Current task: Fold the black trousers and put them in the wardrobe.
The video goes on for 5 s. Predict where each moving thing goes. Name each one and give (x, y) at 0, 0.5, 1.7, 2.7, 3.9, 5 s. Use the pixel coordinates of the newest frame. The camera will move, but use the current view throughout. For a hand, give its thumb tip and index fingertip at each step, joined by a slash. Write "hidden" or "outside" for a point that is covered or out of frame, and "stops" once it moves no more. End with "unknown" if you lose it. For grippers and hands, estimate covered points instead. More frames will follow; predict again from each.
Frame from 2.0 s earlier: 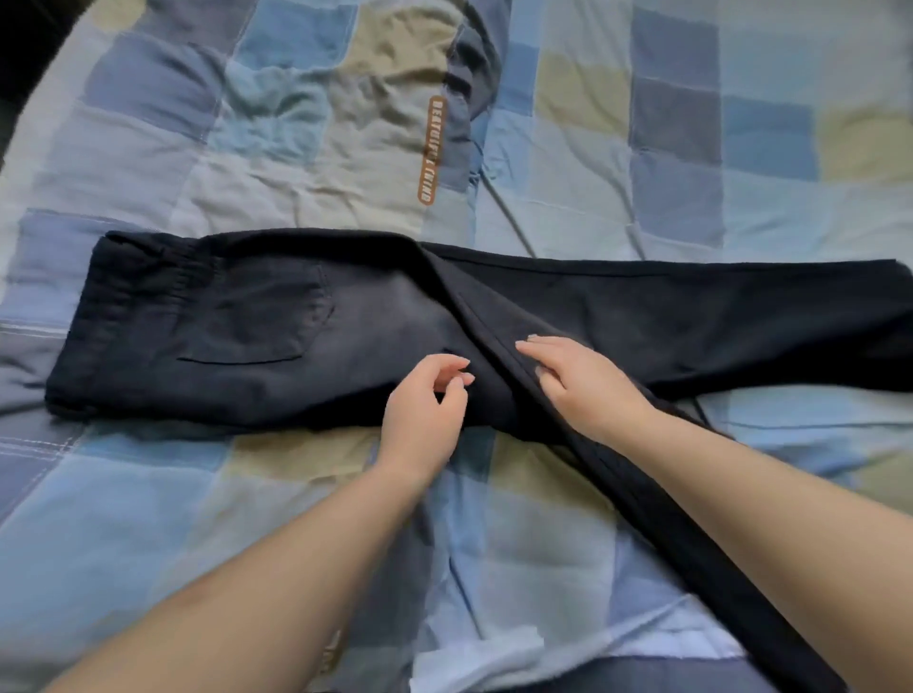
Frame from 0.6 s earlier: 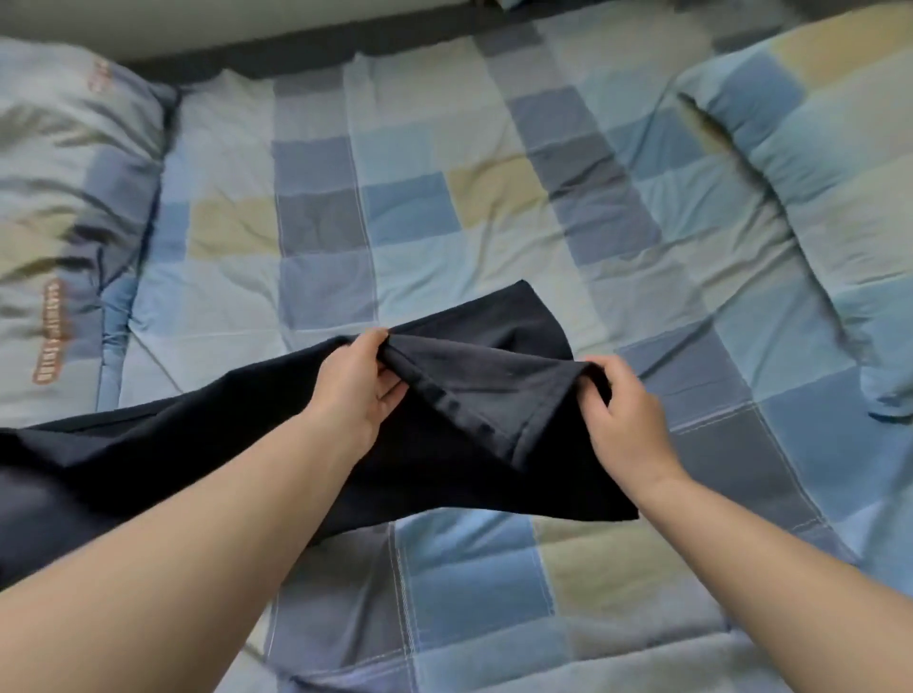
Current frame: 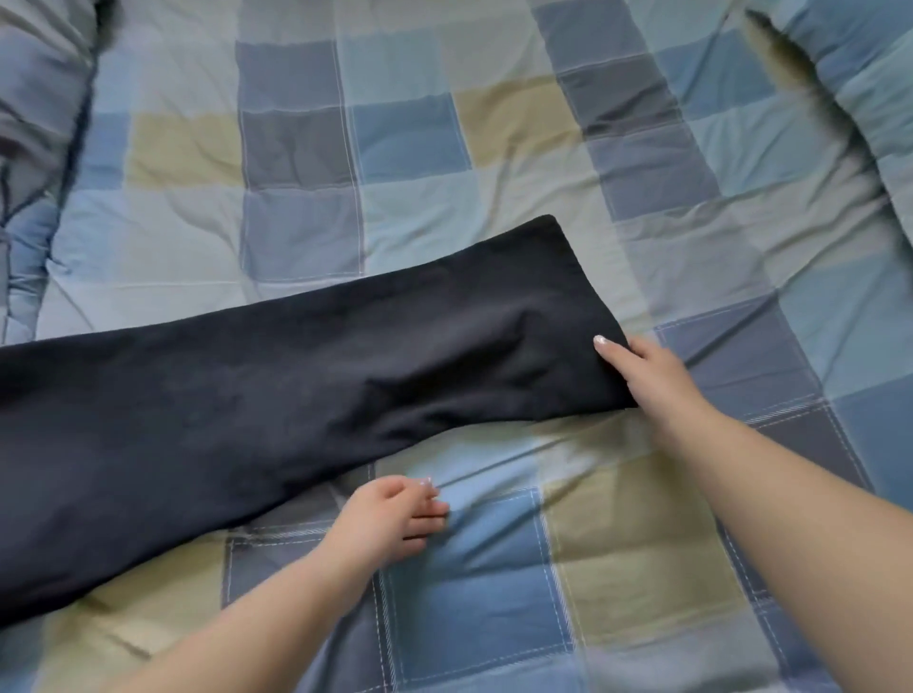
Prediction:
black trousers: (157, 436) (171, 466) (398, 468) (176, 436) (150, 481) (44, 489)
left hand: (428, 473)/(439, 491) (375, 494)/(382, 500) (586, 334)/(617, 328) outside outside outside
right hand: (593, 338)/(587, 350) (628, 404)/(633, 419) (641, 486)/(646, 494) outside outside (59, 545)/(73, 536)

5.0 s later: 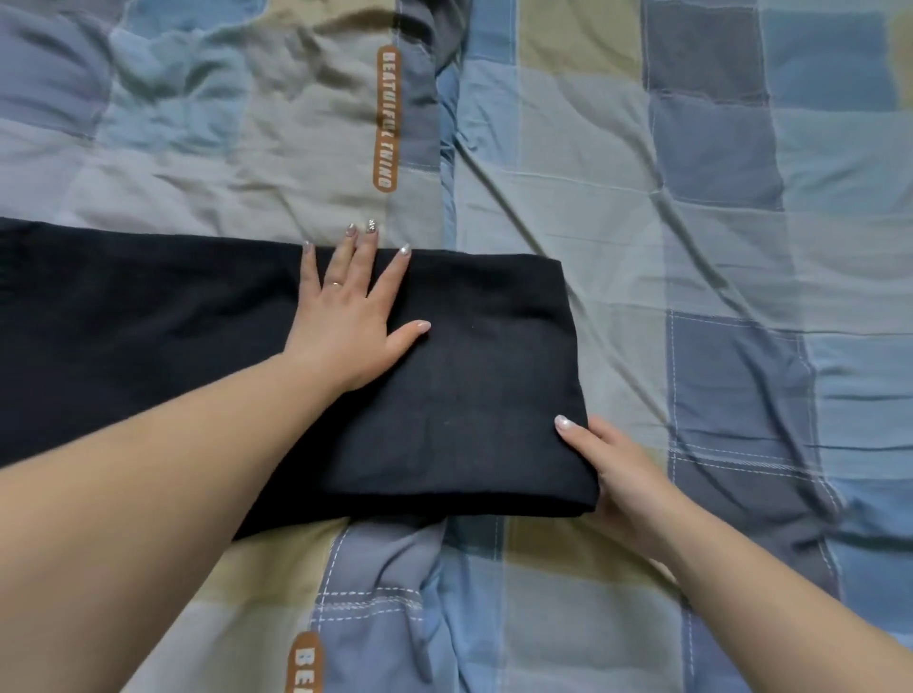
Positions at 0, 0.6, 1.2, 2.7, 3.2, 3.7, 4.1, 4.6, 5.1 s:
black trousers: (285, 357) (70, 378) (24, 363) (67, 391) (2, 440) hidden hidden hidden hidden
left hand: (426, 320)/(402, 245) (263, 300)/(311, 302) outside (1, 378)/outside outside unknown
right hand: (553, 423)/(532, 415) (272, 419)/(262, 299) outside (229, 365)/(271, 359) (189, 398)/(217, 389) unknown

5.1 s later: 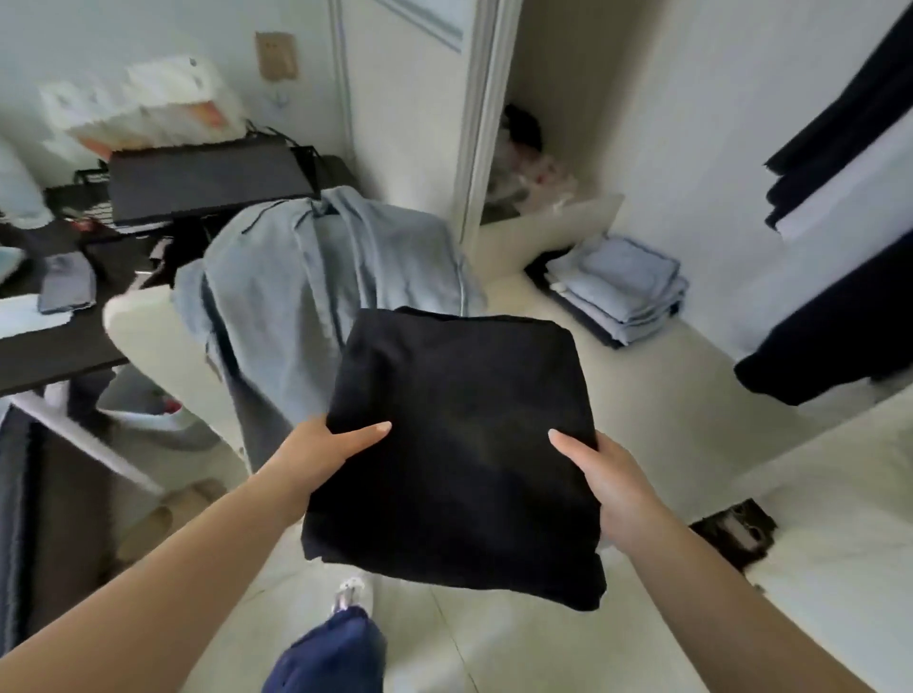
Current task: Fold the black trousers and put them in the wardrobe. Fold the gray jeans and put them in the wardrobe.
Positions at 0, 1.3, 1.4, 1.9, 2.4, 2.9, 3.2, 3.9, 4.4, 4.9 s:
black trousers: (459, 450) (640, 387) (649, 389) (660, 377) (683, 376) (711, 361) (719, 358) (710, 281) (710, 281) hidden
left hand: (395, 424)/(382, 419) (601, 367)/(604, 364) (608, 369)/(610, 366) (617, 402)/(641, 385) (650, 392)/(660, 381) (683, 373)/(694, 362) (692, 369)/(703, 359) (599, 257)/(605, 246) (434, 144)/(433, 139) (246, 208)/(247, 192)
right hand: (548, 428)/(549, 426) (679, 442)/(707, 466) (684, 444)/(719, 467) (639, 411)/(671, 427) (667, 401)/(698, 419) (700, 391)/(730, 396) (708, 387)/(737, 392) (621, 272)/(621, 270) (488, 180)/(487, 174) (353, 201)/(346, 182)

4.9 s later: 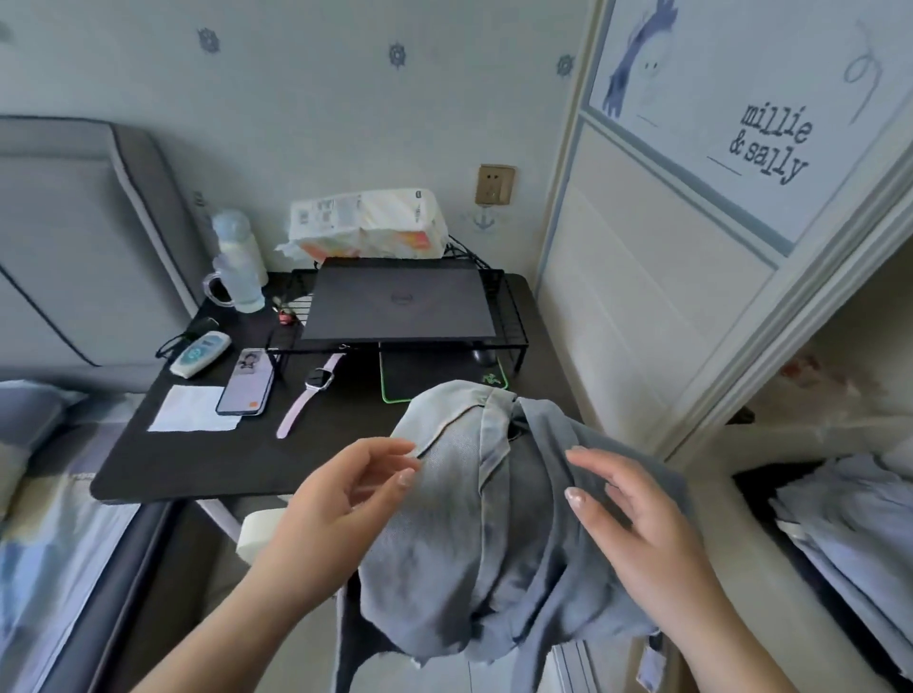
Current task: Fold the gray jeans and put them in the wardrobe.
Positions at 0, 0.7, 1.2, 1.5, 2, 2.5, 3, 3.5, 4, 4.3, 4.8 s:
gray jeans: (499, 529) (514, 495) (504, 471) (494, 458) outside hidden hidden hidden hidden hidden hidden
left hand: (412, 477)/(420, 457) (514, 393)/(481, 367) (472, 343)/(471, 346) (447, 316)/(431, 328) (164, 612)/(130, 570) unknown
right hand: (561, 494)/(558, 458) (528, 384)/(531, 377) (523, 397)/(508, 414) (506, 404)/(489, 389) (283, 455)/(214, 455) unknown

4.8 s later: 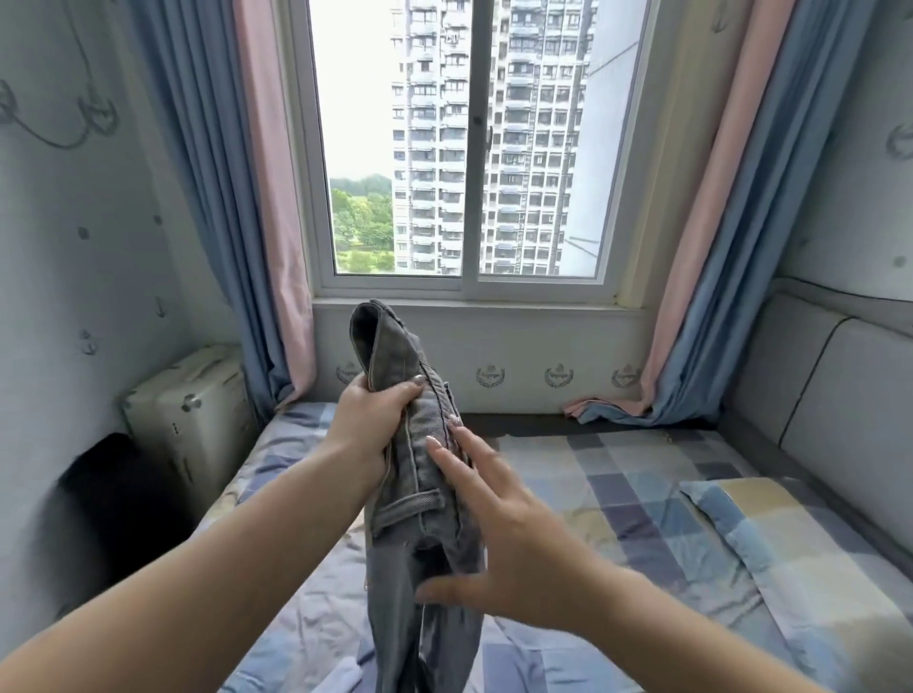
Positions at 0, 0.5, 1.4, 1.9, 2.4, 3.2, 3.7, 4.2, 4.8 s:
gray jeans: (421, 529) (565, 514) outside (854, 458) (505, 669) outside outside outside outside
left hand: (425, 382)/(419, 375) (582, 434)/(515, 325) outside (645, 397)/(614, 359) (295, 682)/(281, 636) outside outside outside outside
right hand: (414, 589)/(425, 437) (599, 370)/(557, 361) outside (815, 211)/(801, 215) (514, 444)/(502, 435) (240, 554)/(238, 553) (196, 659)/(196, 628) outside outside

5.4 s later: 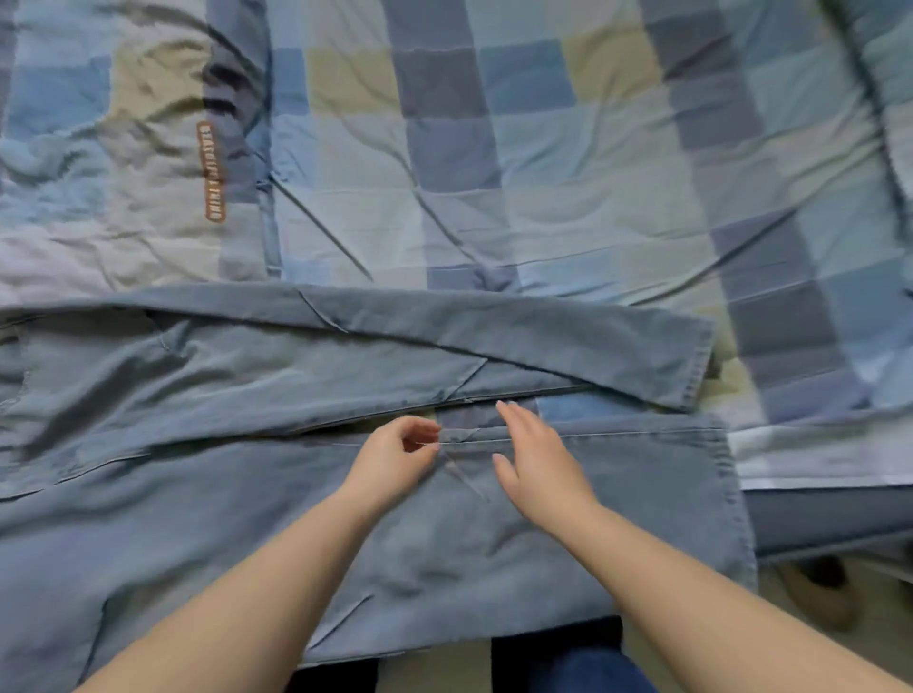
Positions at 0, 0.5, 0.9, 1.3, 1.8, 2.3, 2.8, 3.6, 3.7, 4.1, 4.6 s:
gray jeans: (257, 457) (257, 457) (534, 387) (573, 375) (473, 399) (456, 386) (438, 392) (393, 385) (393, 385) (393, 385) (376, 387)
left hand: (438, 448)/(442, 433) (670, 402)/(633, 406) (652, 342)/(653, 348) (684, 228)/(666, 245) (566, 387)/(565, 390) (541, 289)/(516, 262) (564, 272)/(544, 233) (330, 509)/(328, 488) (248, 555)/(248, 537) outside outside
right hand: (493, 449)/(498, 397) (777, 428)/(746, 402) (739, 410)/(717, 397) (736, 297)/(732, 260) (736, 402)/(738, 386) (686, 289)/(685, 263) (701, 283)/(710, 251) (413, 538)/(403, 474) (336, 596)/(330, 525) outside (88, 669)/(91, 675)

